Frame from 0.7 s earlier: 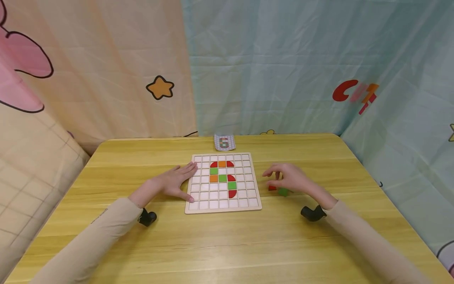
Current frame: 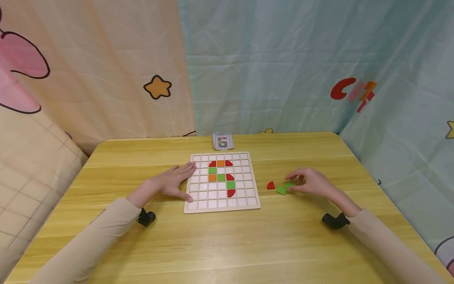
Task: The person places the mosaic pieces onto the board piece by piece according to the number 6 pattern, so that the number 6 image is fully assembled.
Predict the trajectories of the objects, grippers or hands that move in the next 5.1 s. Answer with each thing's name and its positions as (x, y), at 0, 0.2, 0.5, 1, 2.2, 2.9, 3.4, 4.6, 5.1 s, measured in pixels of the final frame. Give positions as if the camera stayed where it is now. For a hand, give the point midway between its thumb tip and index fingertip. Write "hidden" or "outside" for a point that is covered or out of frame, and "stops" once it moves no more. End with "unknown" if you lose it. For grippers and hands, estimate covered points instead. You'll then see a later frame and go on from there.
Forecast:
green square mosaic tile: (289, 185) (290, 185) (289, 186) (289, 185) (282, 180) (262, 177) (249, 178) (226, 189) (222, 192)
right hand: (286, 187) (287, 187) (289, 188) (290, 188) (282, 182) (262, 180) (248, 182) (225, 191) (222, 196)

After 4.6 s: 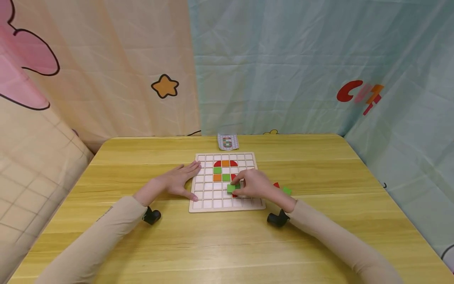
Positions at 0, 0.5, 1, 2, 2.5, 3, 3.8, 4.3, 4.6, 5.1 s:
right hand: (230, 191) (227, 195) (227, 196) (236, 190) (253, 185) (267, 185) (273, 187) stops

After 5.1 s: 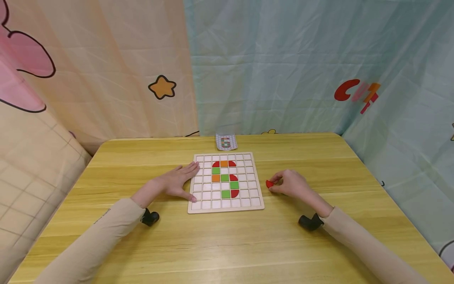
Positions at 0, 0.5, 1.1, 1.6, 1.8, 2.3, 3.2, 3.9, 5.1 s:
red quarter-circle mosaic tile: (270, 184) (261, 181) (243, 183) (231, 186) (226, 188) (219, 191) (216, 193) stops
right hand: (269, 187) (260, 184) (242, 187) (229, 190) (225, 192) (218, 195) (214, 196) (216, 194) (253, 178)

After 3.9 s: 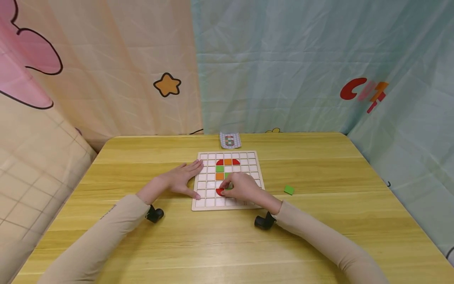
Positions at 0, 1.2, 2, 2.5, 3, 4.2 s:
green square mosaic tile: (289, 190) (289, 190) (289, 190) (289, 189) (288, 189) (254, 179)
right hand: (219, 192) (257, 176) (284, 185) (289, 192) (288, 191) (254, 183)

